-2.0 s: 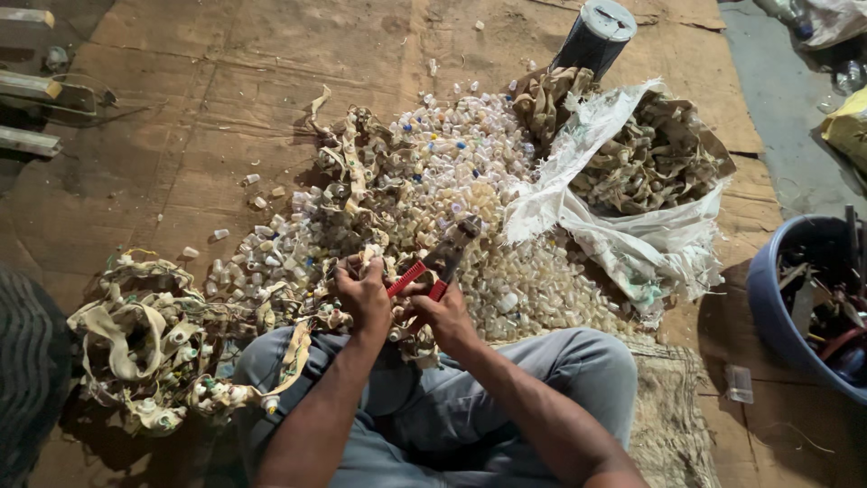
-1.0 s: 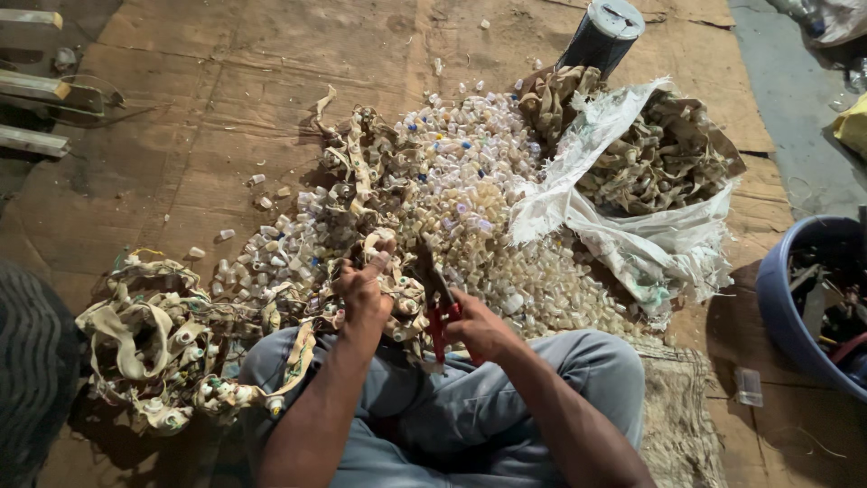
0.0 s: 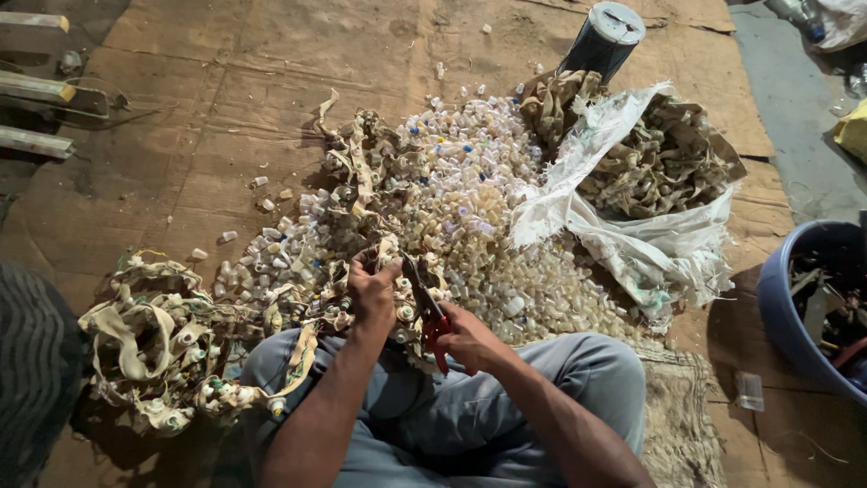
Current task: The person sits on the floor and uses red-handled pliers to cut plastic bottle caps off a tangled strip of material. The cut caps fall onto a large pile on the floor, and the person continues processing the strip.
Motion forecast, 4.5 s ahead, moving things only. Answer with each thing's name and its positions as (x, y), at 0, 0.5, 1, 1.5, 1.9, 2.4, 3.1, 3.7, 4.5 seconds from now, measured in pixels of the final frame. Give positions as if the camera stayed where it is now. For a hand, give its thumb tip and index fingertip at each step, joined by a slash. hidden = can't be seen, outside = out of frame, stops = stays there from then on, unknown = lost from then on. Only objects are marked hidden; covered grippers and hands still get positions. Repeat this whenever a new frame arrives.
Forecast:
red-handled cutting pliers: (428, 312) (429, 311) (424, 304) (419, 299) (420, 297) (405, 314) (448, 311) (438, 301) (466, 257)
left hand: (397, 262)/(376, 252) (400, 262)/(381, 257) (397, 264)/(375, 254) (389, 257)/(371, 250) (392, 255)/(375, 239) (355, 235)/(350, 241) (347, 228)/(347, 227) (379, 241)/(370, 230) (365, 248)/(369, 246)
right hand: (436, 344)/(425, 322) (439, 341)/(433, 331) (412, 333)/(429, 310) (425, 327)/(411, 319) (422, 320)/(413, 316) (406, 343)/(409, 341) (440, 320)/(435, 329) (433, 306)/(424, 310) (449, 285)/(447, 273)

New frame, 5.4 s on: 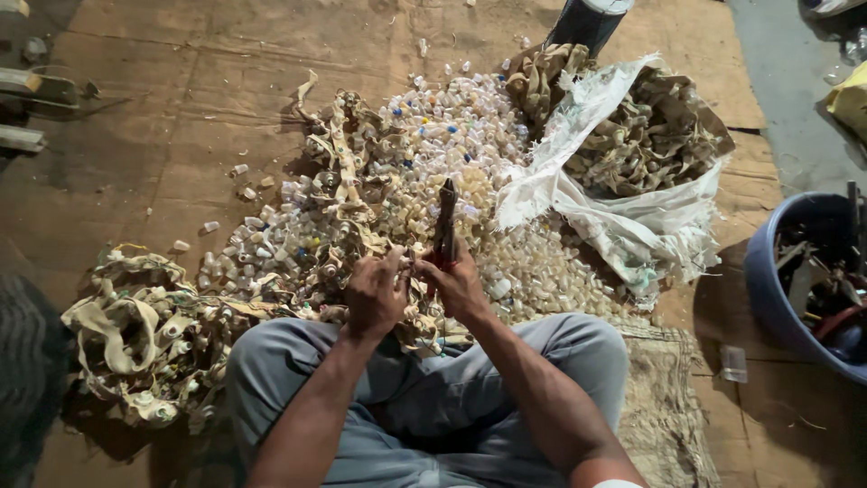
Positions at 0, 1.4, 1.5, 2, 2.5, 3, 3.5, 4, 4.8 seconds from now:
red-handled cutting pliers: (444, 237) (425, 272) (421, 276) (450, 259) (415, 280) (416, 279) (413, 277) (424, 273) (426, 263)
tangled beige strip with plastic caps: (400, 278) (384, 274) (375, 269) (387, 276) stops
left hand: (403, 274)/(397, 247) (364, 242)/(360, 236) (352, 237)/(347, 228) (373, 241)/(368, 237) (378, 244)/(374, 240) (383, 246)/(379, 241) (381, 243)/(377, 240) (363, 238)/(358, 235) (371, 264)/(372, 257)
right hand: (419, 261)/(433, 250) (415, 286)/(399, 292) (414, 296)/(394, 300) (446, 293)/(440, 274) (421, 324)/(421, 311) (423, 311)/(426, 290) (407, 302)/(412, 310) (411, 289)/(413, 298) (427, 278)/(415, 273)

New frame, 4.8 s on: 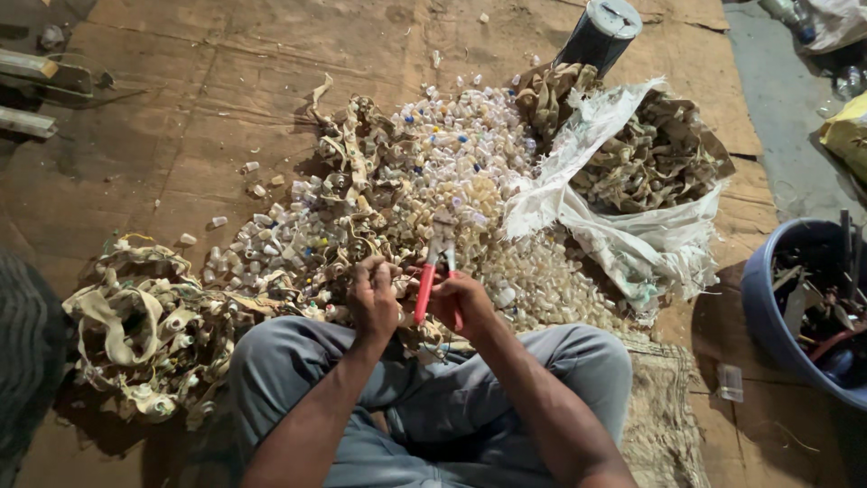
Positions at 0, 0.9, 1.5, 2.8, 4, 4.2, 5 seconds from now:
red-handled cutting pliers: (438, 267) (422, 282) (431, 278) (483, 254) (452, 313) (452, 313) (457, 286)
tangled beige strip with plastic caps: (398, 282) (376, 274) (382, 260) (400, 267) (420, 276) (420, 277) (411, 275)
left hand: (383, 265)/(384, 259) (362, 252)/(351, 243) (331, 238)/(316, 224) (396, 253)/(388, 233) (431, 275)/(419, 246) (429, 274)/(417, 246) (415, 268)/(394, 231)
right hand: (438, 282)/(425, 277) (417, 312)/(410, 303) (427, 308)/(419, 292) (459, 290)/(452, 274) (439, 274)/(433, 273) (440, 279)/(436, 275) (469, 310)/(483, 301)

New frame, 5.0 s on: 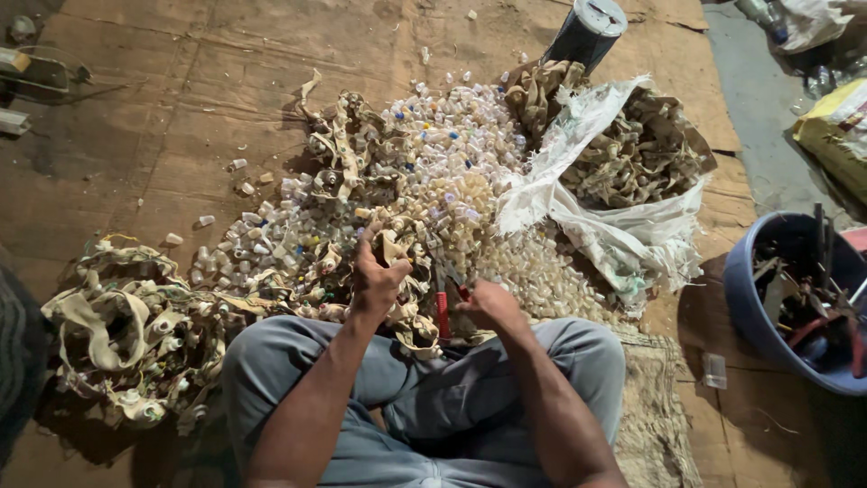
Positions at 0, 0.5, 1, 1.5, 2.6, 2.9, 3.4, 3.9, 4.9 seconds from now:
red-handled cutting pliers: (446, 282) (447, 275) (475, 242) (424, 275) (426, 278) (433, 276) (457, 256) (440, 268) (444, 291)
tangled beige strip with plastic caps: (401, 271) (401, 270) (395, 271) (390, 267) (392, 269) (386, 269) (400, 269) (381, 262) (409, 272)
left hand: (405, 263)/(383, 226) (398, 253)/(377, 221) (384, 244)/(358, 217) (383, 240)/(356, 212) (384, 247)/(362, 212) (378, 241)/(353, 211) (401, 257)/(374, 225) (356, 245)/(323, 224) (414, 268)/(416, 248)
right hand: (458, 305)/(472, 297) (463, 299)/(477, 294) (473, 287)/(468, 274) (449, 305)/(442, 297) (437, 300)/(450, 306) (428, 304)/(435, 316) (431, 278)/(421, 279) (416, 296)/(404, 281) (431, 274)/(430, 251)

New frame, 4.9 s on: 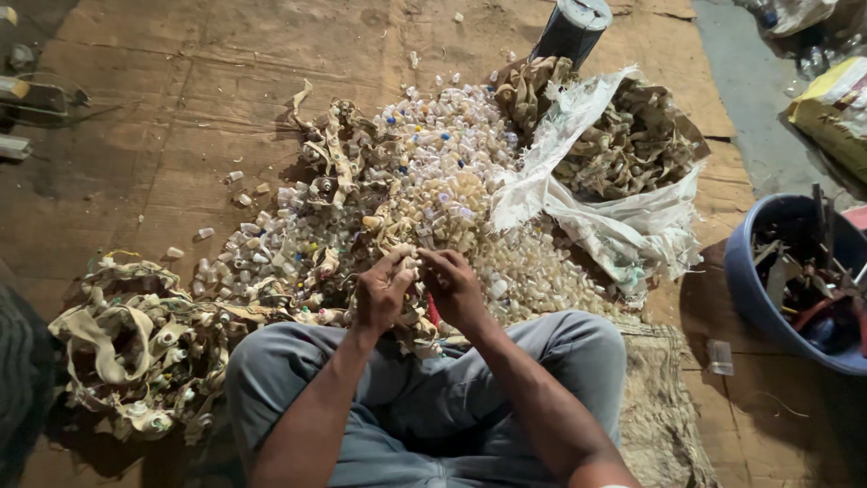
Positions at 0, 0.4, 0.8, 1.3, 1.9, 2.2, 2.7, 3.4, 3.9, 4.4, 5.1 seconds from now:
red-handled cutting pliers: (431, 301) (431, 301) (431, 301) (434, 277) (450, 244) (431, 260) (399, 303) (424, 272) (415, 276) stops
left hand: (407, 270)/(409, 249) (401, 276)/(408, 261) (410, 274)/(406, 252) (401, 265)/(395, 245) (381, 254)/(374, 241) (367, 248)/(363, 235) (371, 253)/(373, 230) (386, 253)/(377, 237) (375, 251)/(361, 232) (382, 251)/(371, 225) (381, 254)/(384, 233)
right hand: (424, 274)/(421, 252) (430, 270)/(427, 260) (434, 259)/(434, 243) (452, 287)/(458, 270) (453, 287)/(449, 272) (451, 317)/(441, 295) (435, 357)/(420, 338) (446, 316)/(431, 295) (443, 322)/(426, 298) (443, 324)/(431, 295) (446, 320)/(433, 301)

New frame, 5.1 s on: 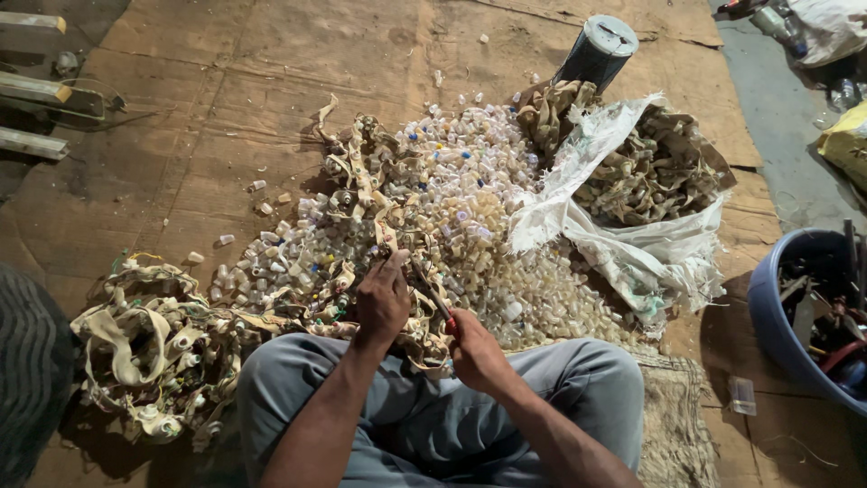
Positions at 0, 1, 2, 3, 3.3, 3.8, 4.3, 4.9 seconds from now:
red-handled cutting pliers: (435, 298) (444, 304) (497, 256) (488, 265) (463, 276) (439, 297) stops
left hand: (398, 268)/(401, 248) (380, 256)/(378, 241) (393, 257)/(395, 257) (371, 260)/(376, 276) (384, 269)/(389, 269) (376, 263)/(386, 264) (389, 266)/(395, 280) (391, 266)/(395, 274)
right hand: (459, 338)/(446, 318) (430, 321)/(432, 339) (490, 282)/(487, 273) (475, 307)/(466, 274) (456, 325)/(440, 289) (468, 335)/(453, 282) (464, 330)/(455, 283) (457, 324)/(445, 285)

